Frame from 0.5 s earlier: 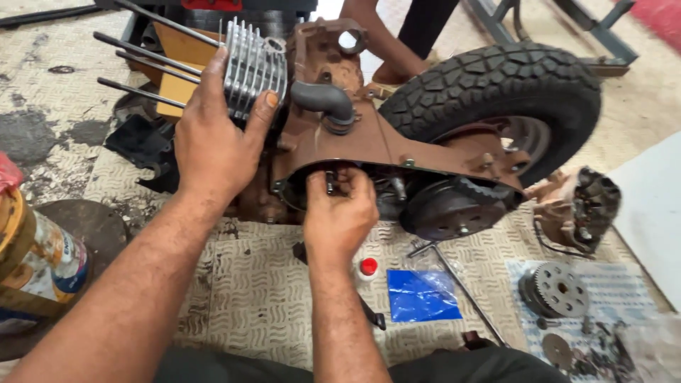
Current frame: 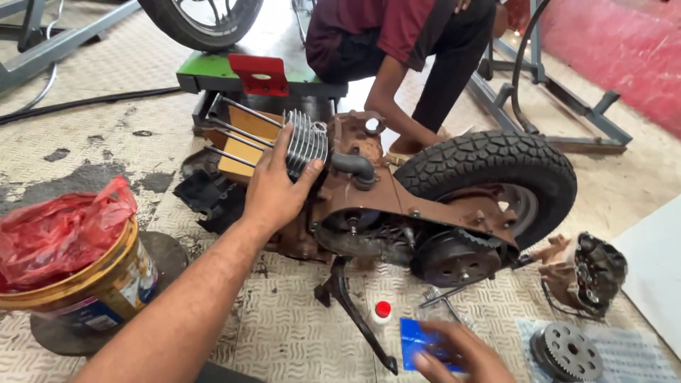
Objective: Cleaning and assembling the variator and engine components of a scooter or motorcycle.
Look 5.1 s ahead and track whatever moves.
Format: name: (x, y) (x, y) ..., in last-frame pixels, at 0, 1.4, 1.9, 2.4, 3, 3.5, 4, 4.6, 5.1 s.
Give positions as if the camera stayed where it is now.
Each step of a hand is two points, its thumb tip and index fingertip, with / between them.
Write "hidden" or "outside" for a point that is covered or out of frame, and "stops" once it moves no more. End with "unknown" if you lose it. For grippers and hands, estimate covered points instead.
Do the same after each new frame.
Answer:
black toothed drive belt: (468, 242) (468, 242) (468, 242) (468, 242) (468, 242) (480, 277) (403, 268) (387, 248) (389, 248)
scooter engine assembly with rear wheel: (378, 194) (392, 206) stops

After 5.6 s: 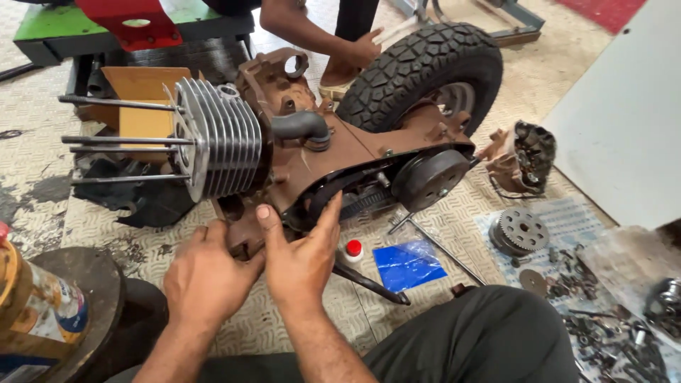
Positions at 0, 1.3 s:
scooter engine assembly with rear wheel: (335, 147) (335, 162)
left hand: (268, 253)/(225, 230) (303, 254)/(252, 228)
right hand: (263, 212)/(344, 193) (299, 207)/(340, 201)

